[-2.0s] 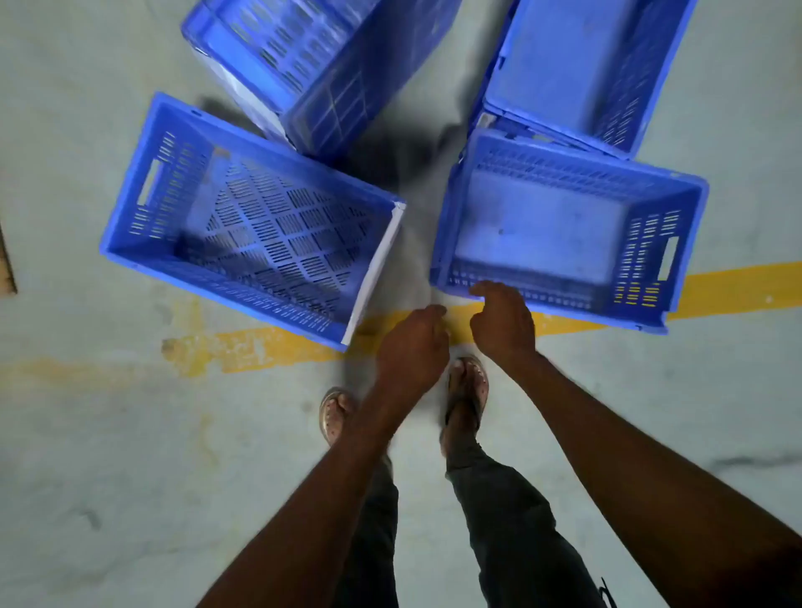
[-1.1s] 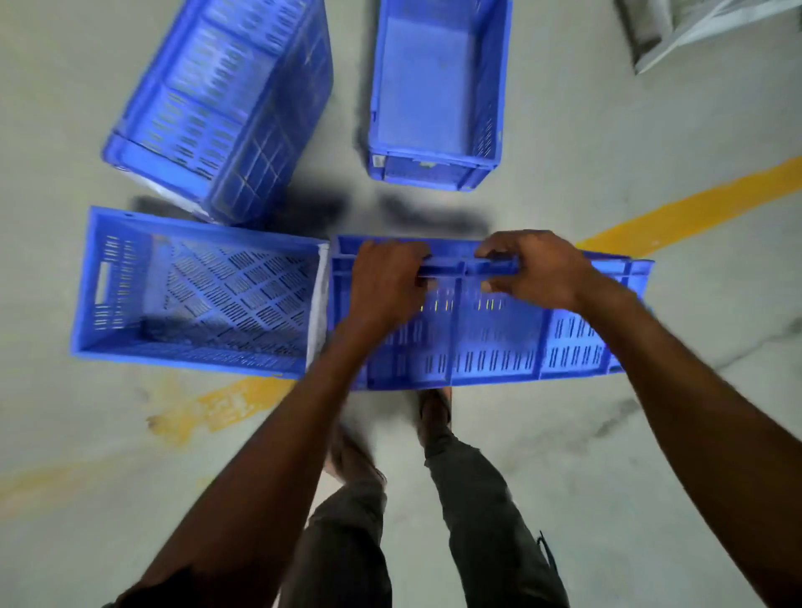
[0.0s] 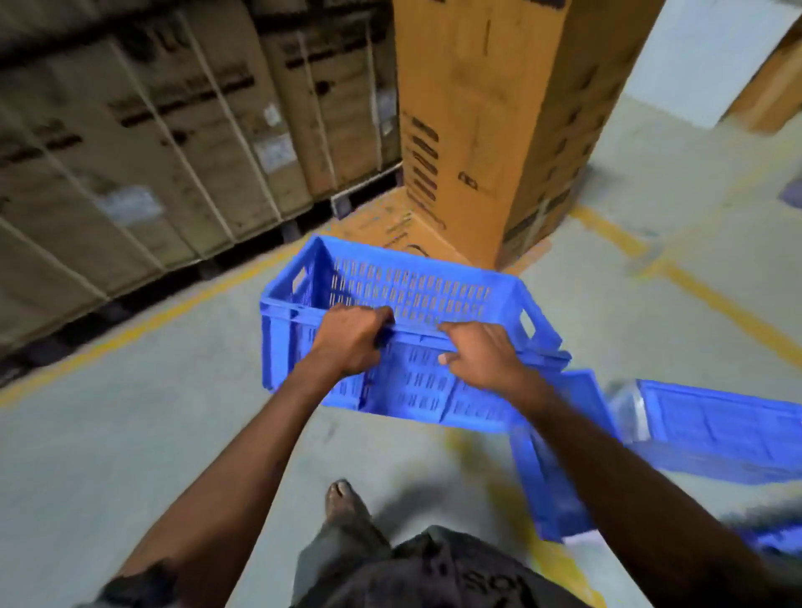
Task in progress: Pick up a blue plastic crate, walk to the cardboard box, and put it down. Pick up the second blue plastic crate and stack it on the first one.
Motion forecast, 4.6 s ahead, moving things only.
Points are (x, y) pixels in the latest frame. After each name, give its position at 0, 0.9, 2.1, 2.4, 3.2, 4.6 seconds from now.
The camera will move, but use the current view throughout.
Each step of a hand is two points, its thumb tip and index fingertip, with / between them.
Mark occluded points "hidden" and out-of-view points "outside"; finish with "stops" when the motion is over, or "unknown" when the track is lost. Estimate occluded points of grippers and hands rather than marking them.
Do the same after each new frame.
blue plastic crate with chipped corner: (411, 332) (238, 257) (259, 271) (259, 272) (258, 273) (214, 210)
left hand: (378, 343)/(384, 327) (220, 284)/(212, 284) (254, 302)/(244, 305) (253, 302)/(244, 305) (252, 303)/(245, 305) (300, 238)/(298, 218)
right hand: (441, 357)/(439, 331) (286, 263)/(279, 258) (297, 277)/(293, 276) (298, 278)/(293, 277) (298, 278)/(294, 277) (338, 242)/(342, 226)

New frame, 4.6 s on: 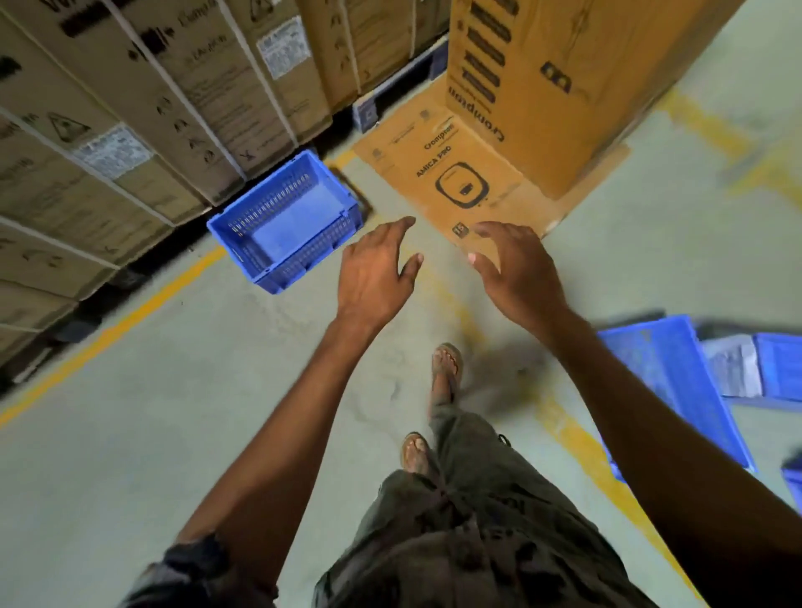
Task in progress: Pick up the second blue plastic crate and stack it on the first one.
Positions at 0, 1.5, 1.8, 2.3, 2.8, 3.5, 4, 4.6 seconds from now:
blue plastic crate with solid base: (793, 483) (793, 483) (793, 483) (800, 465) (753, 464) outside (791, 437) (502, 373)
left hand: (418, 253)/(408, 219) outside outside outside outside outside outside outside
right hand: (474, 256)/(477, 228) outside outside outside outside outside outside outside

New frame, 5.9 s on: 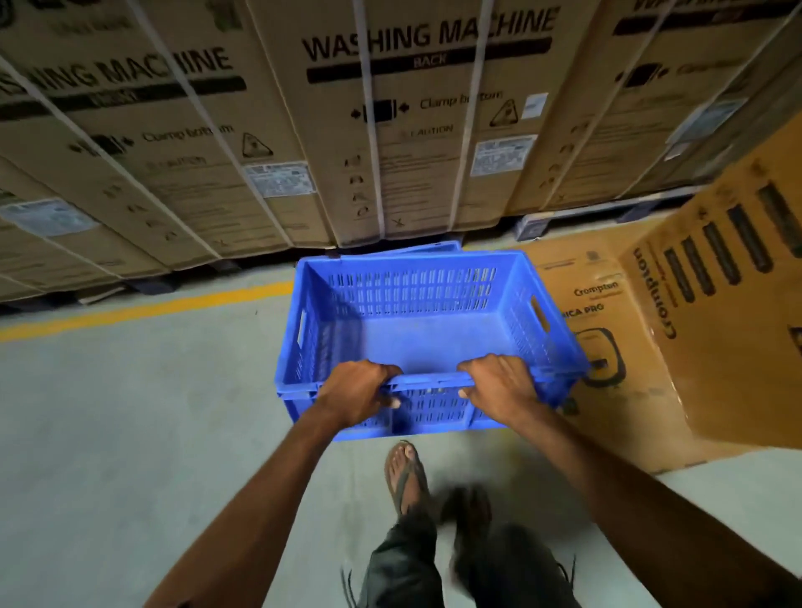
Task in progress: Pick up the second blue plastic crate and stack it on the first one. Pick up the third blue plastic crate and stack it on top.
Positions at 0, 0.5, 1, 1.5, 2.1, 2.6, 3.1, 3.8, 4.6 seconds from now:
blue plastic crate with solid base: (426, 338) (399, 266) (399, 280) (404, 288) (405, 291) (410, 289) (411, 294) (386, 283) (386, 283)
left hand: (401, 397)/(395, 381) (386, 312)/(376, 302) (376, 329)/(370, 325) (382, 331)/(373, 329) (384, 330)/(370, 328) (384, 331)/(373, 327) (386, 334)/(375, 329) (396, 314)/(385, 298) outside
right hand: (459, 384)/(466, 372) (426, 298)/(427, 290) (422, 322)/(424, 319) (426, 320)/(426, 319) (425, 319)/(422, 311) (424, 320)/(427, 311) (428, 323)/(428, 318) (444, 311)/(447, 303) outside

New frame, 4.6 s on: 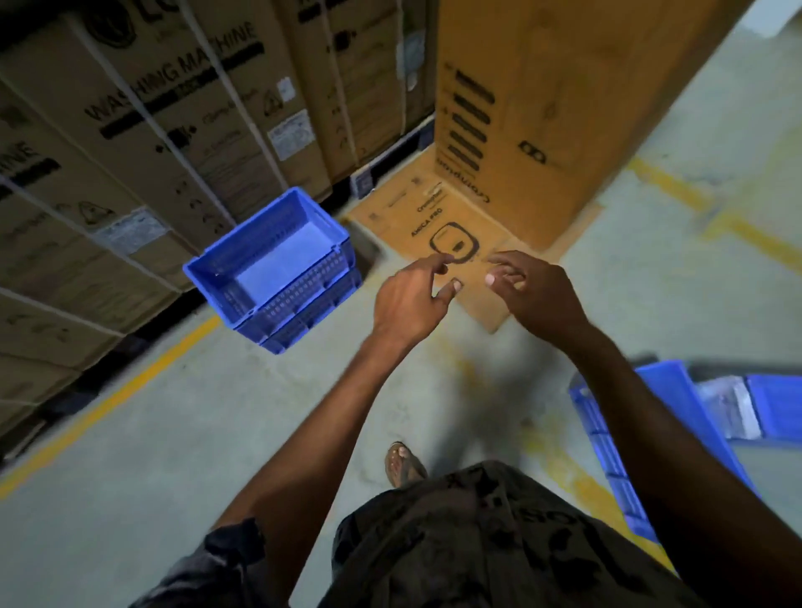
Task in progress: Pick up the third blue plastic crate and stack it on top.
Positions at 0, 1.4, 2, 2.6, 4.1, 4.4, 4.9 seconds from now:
blue crate with lattice base and white edge: (652, 439) (652, 439) (634, 450) (676, 413) (286, 242) (250, 232) (258, 245)
left hand: (471, 281)/(463, 254) (622, 439)/(642, 430) (661, 438)/(652, 432) outside (250, 239)/(241, 224) (218, 227)/(209, 217) (245, 273)/(244, 266)
right hand: (500, 279)/(498, 263) (663, 497)/(668, 485) (692, 503)/(691, 496) outside (321, 199)/(315, 184) (269, 184)/(264, 174) (293, 232)/(291, 230)

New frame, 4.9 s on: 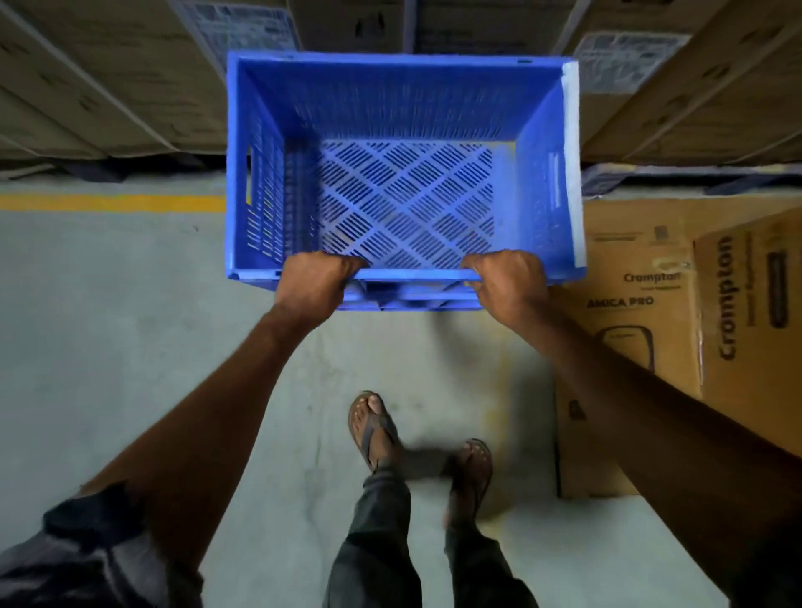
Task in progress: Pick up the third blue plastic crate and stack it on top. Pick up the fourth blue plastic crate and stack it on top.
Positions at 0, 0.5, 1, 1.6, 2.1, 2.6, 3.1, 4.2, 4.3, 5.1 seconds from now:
blue crate with lattice base and white edge: (403, 176) (412, 184) (412, 186) (418, 201) (412, 211) stops
left hand: (349, 287)/(356, 274) (353, 287)/(362, 274) (339, 287)/(360, 272) (327, 410)/(321, 358) outside outside unknown
right hand: (473, 280)/(472, 267) (491, 289)/(479, 279) (497, 283)/(492, 270) (555, 385)/(548, 349) outside outside unknown

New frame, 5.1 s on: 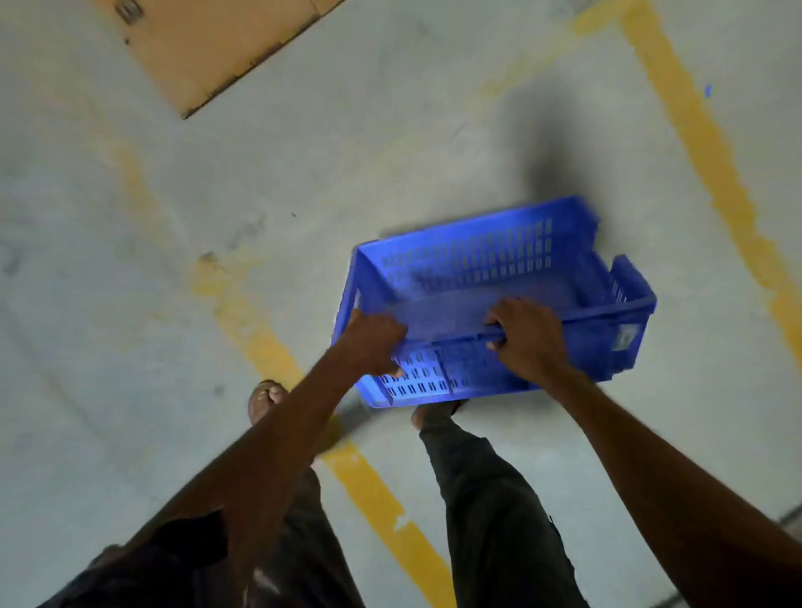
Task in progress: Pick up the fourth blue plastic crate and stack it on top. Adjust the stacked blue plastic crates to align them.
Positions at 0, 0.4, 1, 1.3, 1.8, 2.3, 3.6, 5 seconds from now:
blue crate with broken end wall: (489, 305) (252, 213) hidden hidden hidden hidden outside outside
left hand: (398, 367)/(394, 334) outside unknown
right hand: (490, 349)/(492, 334) (180, 366)/(146, 329) unknown

